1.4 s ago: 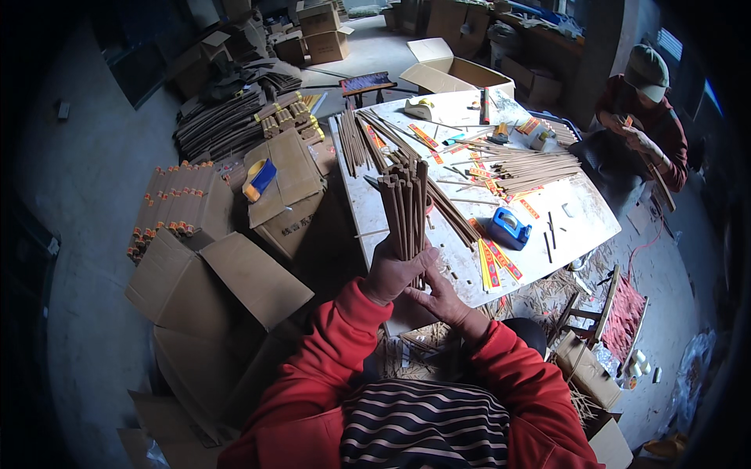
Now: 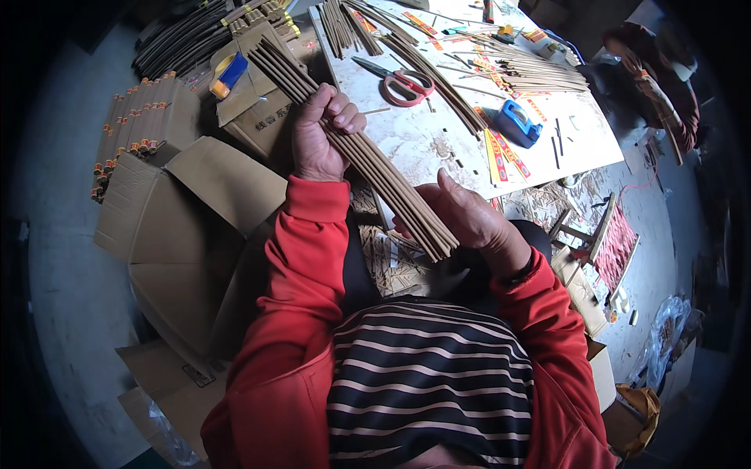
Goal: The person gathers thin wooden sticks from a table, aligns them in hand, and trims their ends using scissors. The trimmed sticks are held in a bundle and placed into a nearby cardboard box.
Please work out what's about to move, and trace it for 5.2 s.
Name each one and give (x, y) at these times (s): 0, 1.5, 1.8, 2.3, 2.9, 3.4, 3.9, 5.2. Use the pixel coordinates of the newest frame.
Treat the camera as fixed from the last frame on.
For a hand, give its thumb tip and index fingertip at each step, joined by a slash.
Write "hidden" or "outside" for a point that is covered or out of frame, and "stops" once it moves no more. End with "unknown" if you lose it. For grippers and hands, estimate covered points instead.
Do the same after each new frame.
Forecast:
bundle of brown wooden sticks: (354, 147) (363, 151) (360, 150) (358, 140) (363, 139) (368, 140) (376, 146) (324, 130)
small bunch of long brown sticks: (438, 82) (438, 82) (438, 82) (435, 79) (438, 78) (446, 71) (443, 109) hidden
left hand: (323, 87)/(328, 96) (352, 104)/(352, 113) (351, 112)/(350, 123) (347, 105)/(345, 116) (356, 107)/(355, 116) (358, 107)/(366, 110) (366, 109)/(379, 111) (315, 112)/(311, 102)
right hand: (447, 168)/(400, 201) (411, 252)/(413, 245) (412, 218)/(418, 218) (460, 113)/(469, 106) (461, 111)/(469, 111) (467, 104)/(474, 111) (459, 151)/(460, 162) (410, 95)/(419, 84)

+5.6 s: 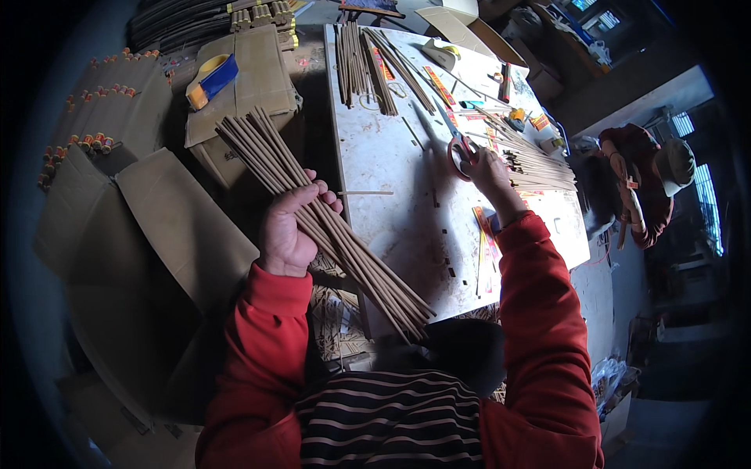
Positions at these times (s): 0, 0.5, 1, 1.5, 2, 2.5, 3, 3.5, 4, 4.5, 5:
bundle of brown wooden sticks: (319, 218) (320, 219) (309, 227) (311, 224) (384, 174) (448, 168) (444, 255) (440, 295) (446, 277) (421, 250) (362, 240)
left hand: (312, 190)/(311, 175) (309, 186)/(309, 171) (291, 185)/(289, 170) (286, 181)/(281, 171) (455, 226)/(447, 207) (509, 243)/(508, 190) (501, 224)/(488, 193) (471, 229)/(464, 229) (476, 219)/(462, 227) (424, 230)/(430, 230) (360, 218)/(394, 207)
right hand: (460, 164)/(475, 160) (370, 183)/(380, 154) (421, 215)/(423, 186) (421, 316)/(422, 286) (397, 286)/(449, 222) (406, 255)/(413, 226) (416, 325)/(412, 303) (421, 363)/(417, 338) (427, 354)/(428, 330) (424, 311)/(434, 283) (371, 275)/(392, 239)

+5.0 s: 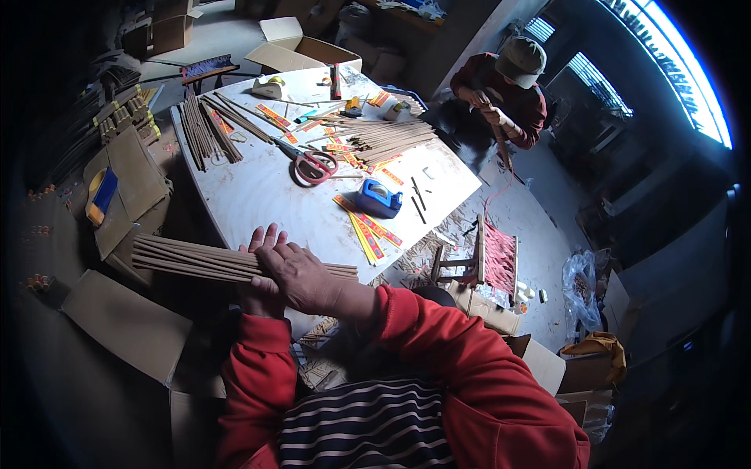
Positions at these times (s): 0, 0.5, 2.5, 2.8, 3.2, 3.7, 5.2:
bundle of brown wooden sticks: (244, 266) (236, 257) (235, 242) (240, 236) (236, 233) (235, 232) (292, 268)
left hand: (239, 252)/(260, 229) (234, 249)/(245, 218) (245, 245)/(256, 219) (244, 242)/(260, 217) (243, 243)/(257, 221) (220, 247)/(254, 220) (291, 228)/(277, 211)
right hand: (257, 287)/(263, 253) (246, 253)/(251, 225) (249, 252)/(249, 223) (250, 241)/(255, 214) (251, 238)/(255, 214) (249, 226)/(259, 212) (339, 347)/(327, 328)

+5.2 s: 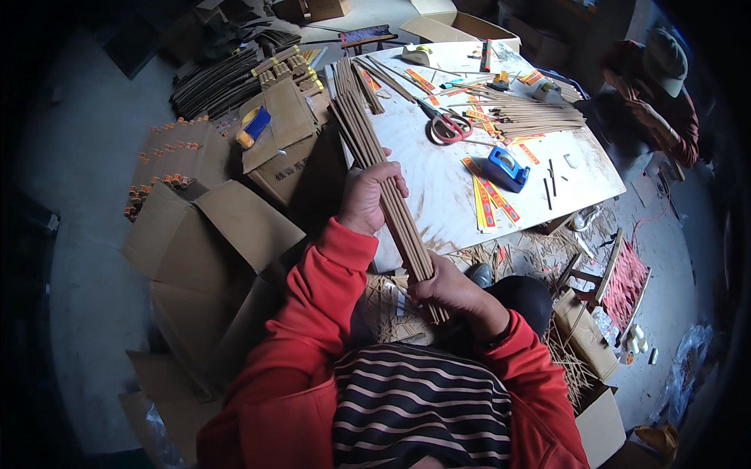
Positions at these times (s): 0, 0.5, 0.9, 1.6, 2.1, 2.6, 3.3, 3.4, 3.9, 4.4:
bundle of brown wooden sticks: (390, 202) (398, 128) (394, 126) (402, 126) (399, 132) (389, 159) (428, 192) (424, 200) (427, 118) (406, 125)
left hand: (394, 166)/(389, 152) (439, 131)/(412, 89) (439, 135)/(416, 96) (449, 141)/(426, 106) (427, 123)/(415, 101) (396, 111)/(395, 108) (399, 174)/(442, 148) (411, 188)/(442, 173) (425, 155)/(420, 142) (448, 139)/(432, 120)
right hand: (408, 289)/(408, 270) (400, 189)/(412, 171) (404, 187)/(412, 172) (402, 188)/(408, 168) (399, 215)/(400, 203) (403, 237)/(400, 225) (423, 202)/(421, 204) (422, 206)/(419, 210) (408, 193)/(423, 151) (407, 192)/(414, 172)

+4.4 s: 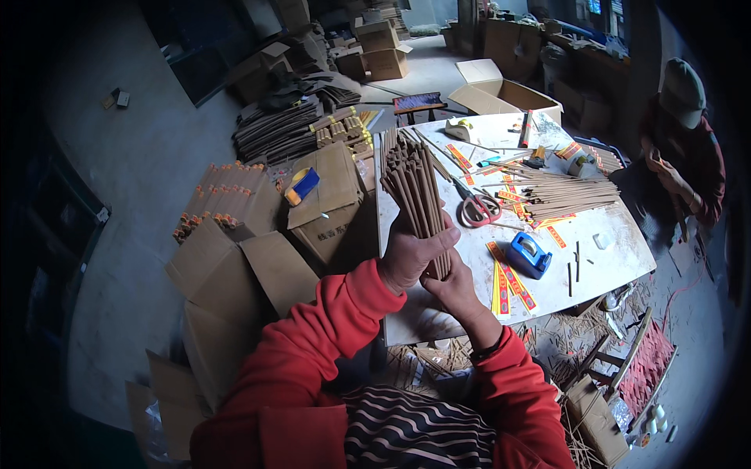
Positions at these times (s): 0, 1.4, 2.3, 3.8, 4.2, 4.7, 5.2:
bundle of brown wooden sticks: (422, 213) (429, 232) (397, 223) (398, 265) (401, 268) (400, 266) (390, 267)
left hand: (454, 232)/(443, 212) (453, 253)/(453, 231) (401, 178)/(398, 179) (399, 229)/(398, 236) (398, 228)/(399, 236) (398, 229)/(396, 235) (381, 223)/(383, 223)
right hand: (422, 276)/(432, 256) (422, 289)/(418, 269) (410, 283)/(417, 266) (405, 314)/(405, 306) (407, 314)/(407, 308) (405, 306)/(403, 307) (410, 292)/(395, 308)

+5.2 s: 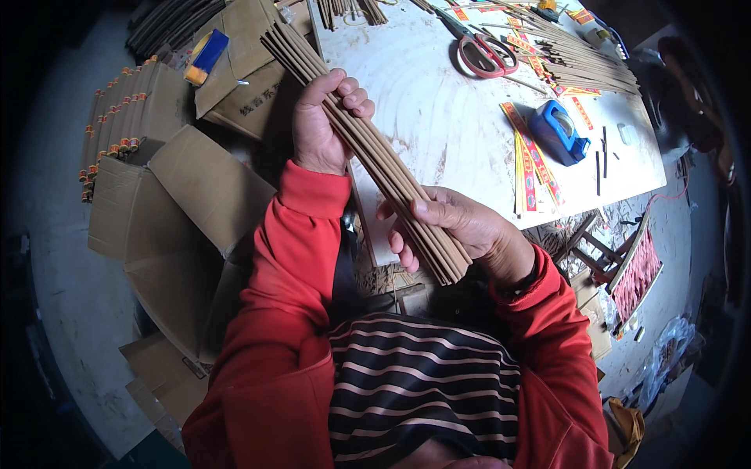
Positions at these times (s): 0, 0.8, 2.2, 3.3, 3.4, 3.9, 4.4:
bundle of brown wooden sticks: (368, 152) (359, 140) (362, 145) (369, 145) (365, 145) (372, 147) (373, 141)
left hand: (340, 75)/(342, 76) (348, 78)/(346, 82) (355, 84)/(352, 84) (366, 87)/(364, 83) (354, 83)/(355, 79) (361, 86)/(358, 81) (369, 87)/(367, 86)
right hand: (414, 198)/(387, 222) (402, 249)/(396, 221) (402, 246)/(392, 222) (395, 243)/(392, 217) (395, 250)/(391, 227) (397, 242)/(389, 224) (402, 229)/(398, 208)

